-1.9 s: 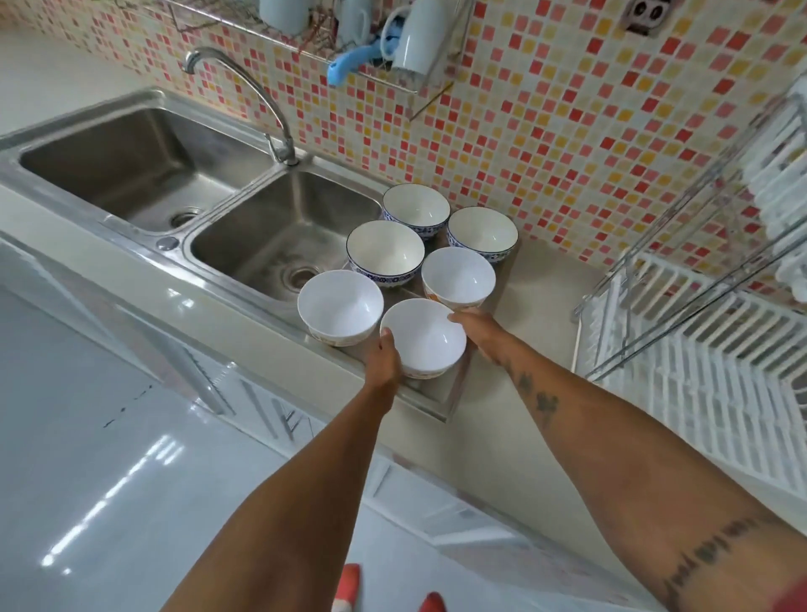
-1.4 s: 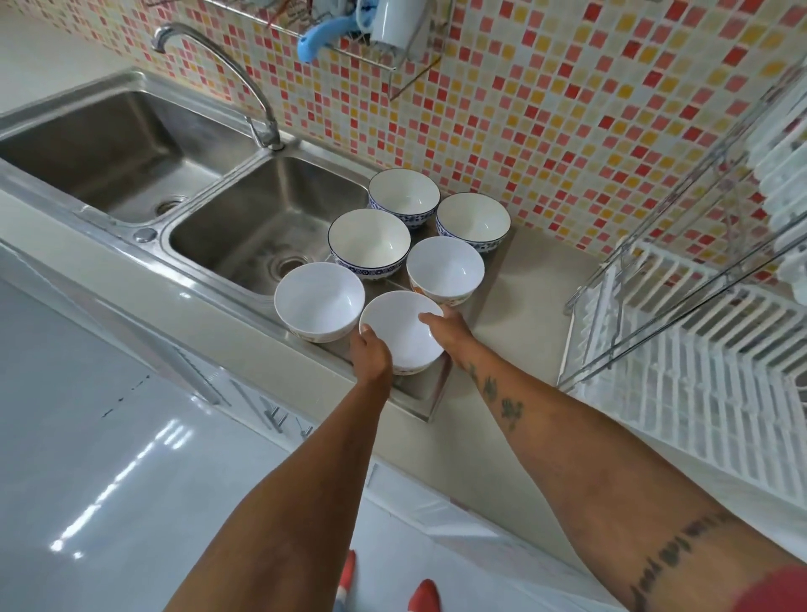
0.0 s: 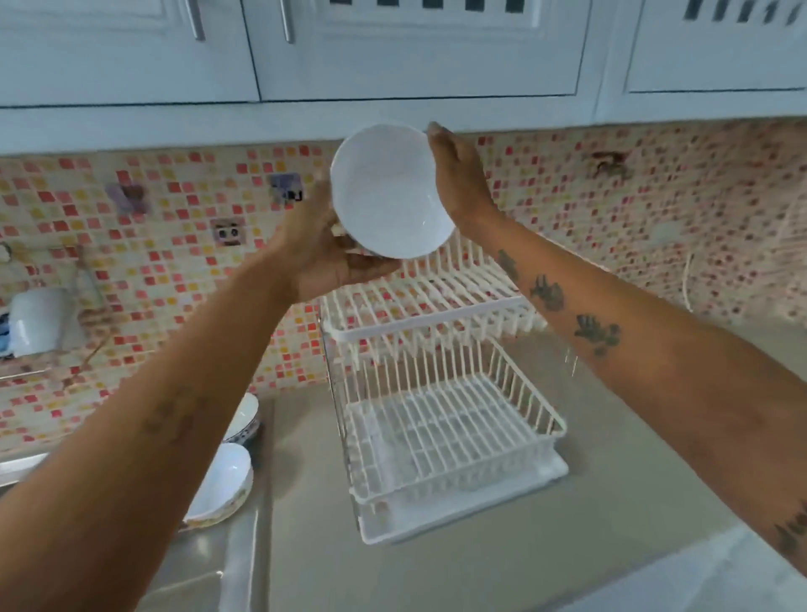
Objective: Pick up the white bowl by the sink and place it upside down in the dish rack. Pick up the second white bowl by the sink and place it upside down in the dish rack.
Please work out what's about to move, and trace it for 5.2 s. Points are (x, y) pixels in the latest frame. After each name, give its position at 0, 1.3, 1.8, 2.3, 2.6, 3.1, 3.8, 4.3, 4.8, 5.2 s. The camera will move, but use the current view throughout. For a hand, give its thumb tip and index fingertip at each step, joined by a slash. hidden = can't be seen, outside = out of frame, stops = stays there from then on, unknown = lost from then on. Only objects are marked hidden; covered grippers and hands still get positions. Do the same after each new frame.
white bowl with cartoon print: (392, 191) (511, 280) (503, 279) stops
white bowl with cartoon print: outside outside outside outside outside outside outside outside (318, 193) (495, 193)
left hand: (345, 178)/(376, 208) (498, 303)/(493, 260) (428, 233)/(414, 220) outside outside outside outside outside (294, 157)/(346, 180) (478, 147)/(479, 183)
right hand: (431, 132)/(415, 160) (504, 248)/(503, 250) (462, 199)/(470, 220) (75, 292)/(105, 310) (8, 480)/(22, 483) (87, 568)/(99, 564) (84, 592)/(99, 572) (70, 488)/(80, 471) (372, 176)/(372, 165) (557, 162)/(521, 181)

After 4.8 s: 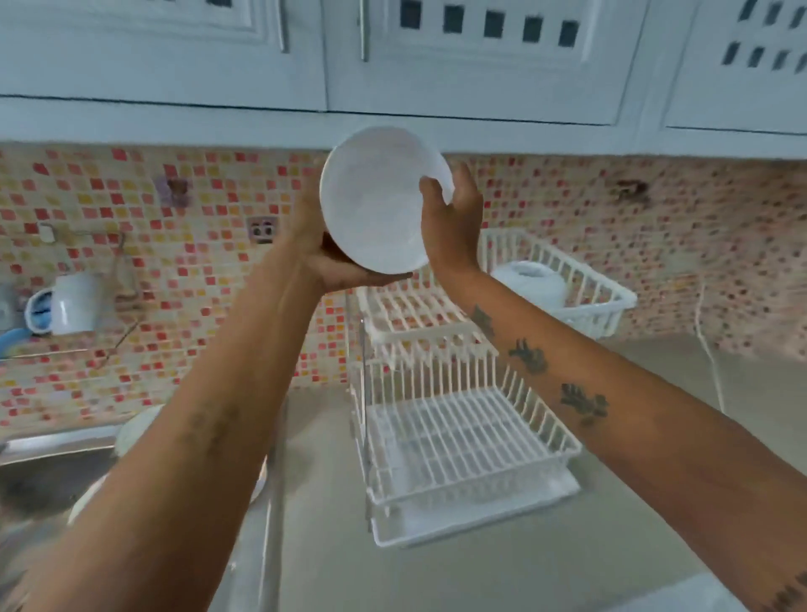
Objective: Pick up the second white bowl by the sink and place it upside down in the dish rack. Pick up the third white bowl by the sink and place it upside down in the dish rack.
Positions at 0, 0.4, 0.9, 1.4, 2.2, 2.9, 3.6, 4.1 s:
white bowl with cartoon print: (382, 199) (535, 212) (546, 254) (535, 282) (520, 294) stops
white bowl with cartoon print: (258, 480) (258, 480) (258, 480) (258, 480) (258, 480) (258, 480) (231, 475) (239, 480)
left hand: (362, 165)/(400, 189) (525, 168)/(519, 201) (562, 271)/(520, 238) (548, 304)/(512, 263) (470, 230)/(454, 258) (82, 366)/(116, 385) (195, 507)/(191, 507) (209, 505)/(209, 507)
right hand: (426, 187)/(425, 178) (596, 187)/(560, 202) (556, 226)/(547, 251) (546, 257)/(543, 268) (517, 229)/(511, 242) (140, 271)/(109, 304) (230, 451)/(238, 442) (242, 456)/(244, 438)

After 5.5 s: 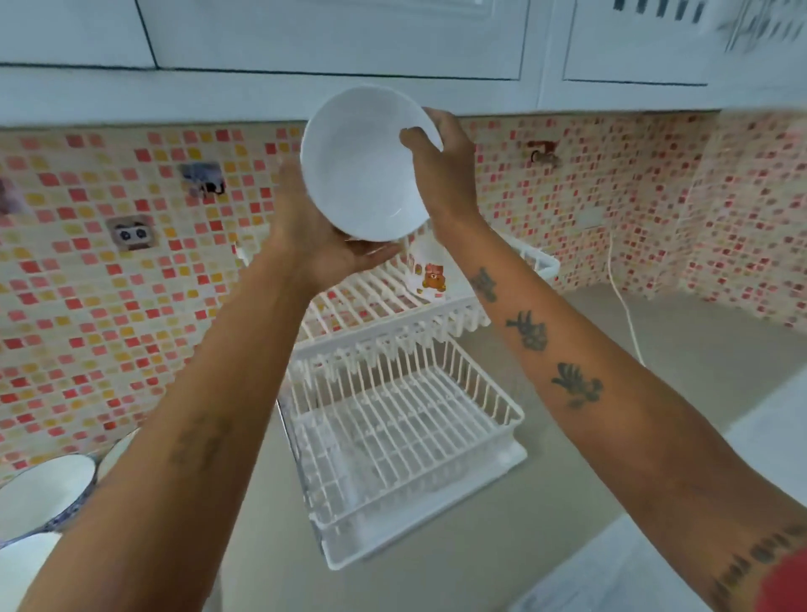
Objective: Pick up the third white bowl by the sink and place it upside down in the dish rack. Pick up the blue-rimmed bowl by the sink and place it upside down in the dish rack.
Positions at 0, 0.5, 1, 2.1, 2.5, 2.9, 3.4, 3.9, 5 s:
white bowl with cartoon print: (368, 163) (460, 173) (459, 226) (452, 249) stops
blue-rimmed patterned bowl: (23, 565) (23, 565) (23, 565) (23, 565) (23, 565) (23, 565) outside (21, 596) (101, 226)
left hand: (316, 154)/(371, 174) (470, 172)/(421, 161) (469, 250)/(429, 210) (425, 224)/(374, 205) (185, 239)/(204, 257) outside outside outside outside/(153, 241)
right hand: (406, 137)/(408, 121) (521, 167)/(474, 181) (481, 202)/(470, 220) (485, 197)/(473, 191) (249, 201)/(234, 196) outside (26, 559)/(46, 547) (69, 558)/(77, 548) (201, 164)/(132, 106)

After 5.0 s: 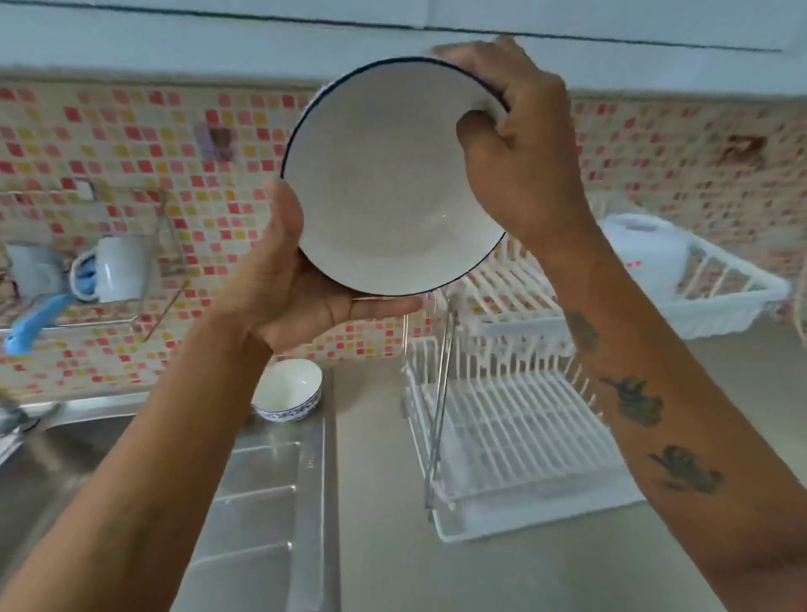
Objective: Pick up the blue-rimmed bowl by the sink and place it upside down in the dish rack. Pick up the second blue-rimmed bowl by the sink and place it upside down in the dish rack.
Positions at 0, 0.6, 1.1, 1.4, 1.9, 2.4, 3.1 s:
blue-rimmed patterned bowl: (393, 177) (535, 221) (536, 265) (542, 277) (541, 289) (547, 289) (540, 291)
left hand: (305, 197)/(397, 198) (557, 241)/(502, 200) (563, 292)/(515, 228) (546, 314)/(525, 239) (542, 341)/(510, 248) (548, 318)/(523, 252) (338, 263)/(330, 266)
right hand: (474, 126)/(430, 63) (570, 265)/(550, 219) (571, 296)/(549, 244) (579, 268)/(547, 266) (555, 261)/(537, 252) (546, 282)/(529, 248) (367, 199)/(344, 188)

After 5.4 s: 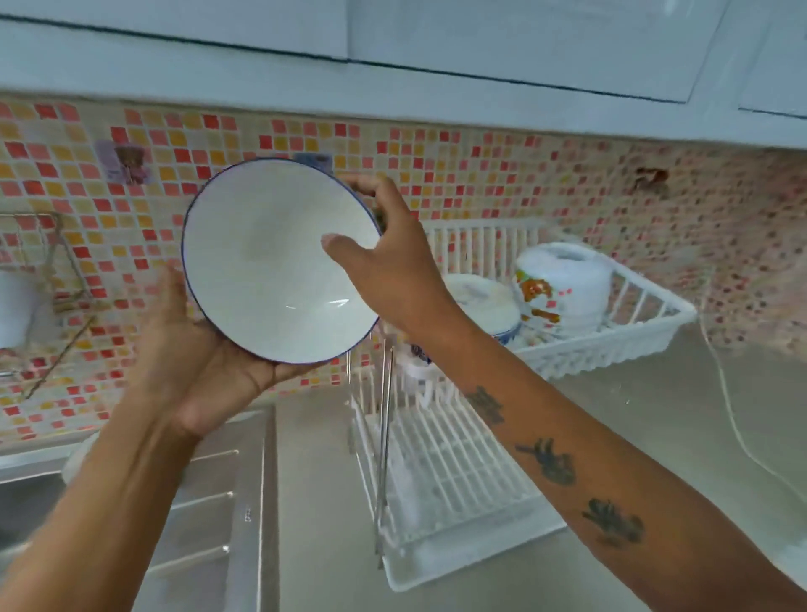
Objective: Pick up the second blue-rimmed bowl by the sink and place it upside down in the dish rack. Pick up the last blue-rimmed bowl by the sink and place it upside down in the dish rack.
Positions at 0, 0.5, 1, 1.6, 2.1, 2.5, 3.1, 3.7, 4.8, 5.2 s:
blue-rimmed patterned bowl: (282, 261) (505, 208) (526, 221) (501, 276) (495, 301) (480, 309) (475, 307) (475, 322) stops
blue-rimmed patterned bowl: (78, 459) (78, 459) (78, 459) (78, 459) (78, 459) (78, 459) (78, 459) (78, 459) (78, 459) (117, 455)
right hand: (326, 234)/(332, 182) (563, 142)/(511, 153) (535, 177)/(510, 212) (503, 239)/(484, 253) (490, 269)/(479, 281) (483, 277)/(469, 285) (483, 278)/(470, 267) (365, 190)/(354, 229) (141, 422)/(174, 429) (138, 452)/(160, 437)

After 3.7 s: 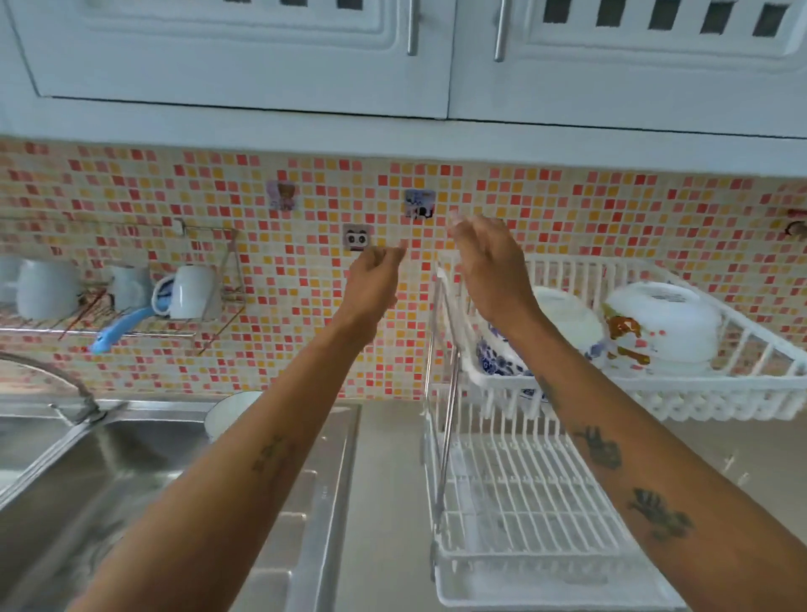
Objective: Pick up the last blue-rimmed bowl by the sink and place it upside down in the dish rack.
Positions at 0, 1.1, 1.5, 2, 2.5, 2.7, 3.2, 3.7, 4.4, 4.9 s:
blue-rimmed patterned bowl: (231, 413) (231, 413) (241, 416) (246, 412) (312, 293) (427, 264) (572, 248) (557, 287) (551, 312) (548, 314)
left hand: (401, 242)/(398, 250) (209, 404)/(203, 422) (226, 433)/(221, 428) (218, 440)/(220, 412) (265, 283)/(323, 292) (360, 249)/(448, 278) (594, 261)/(541, 215) (599, 321)/(528, 250) (611, 337)/(528, 275) (576, 275)/(508, 271)
right hand: (453, 218)/(442, 249) (262, 393)/(282, 406) (256, 418)/(272, 410) (267, 425)/(273, 398) (366, 274)/(328, 229) (492, 238)/(467, 192) (679, 162)/(603, 208) (575, 258)/(574, 260) (573, 279)/(566, 289) (575, 273)/(572, 289)

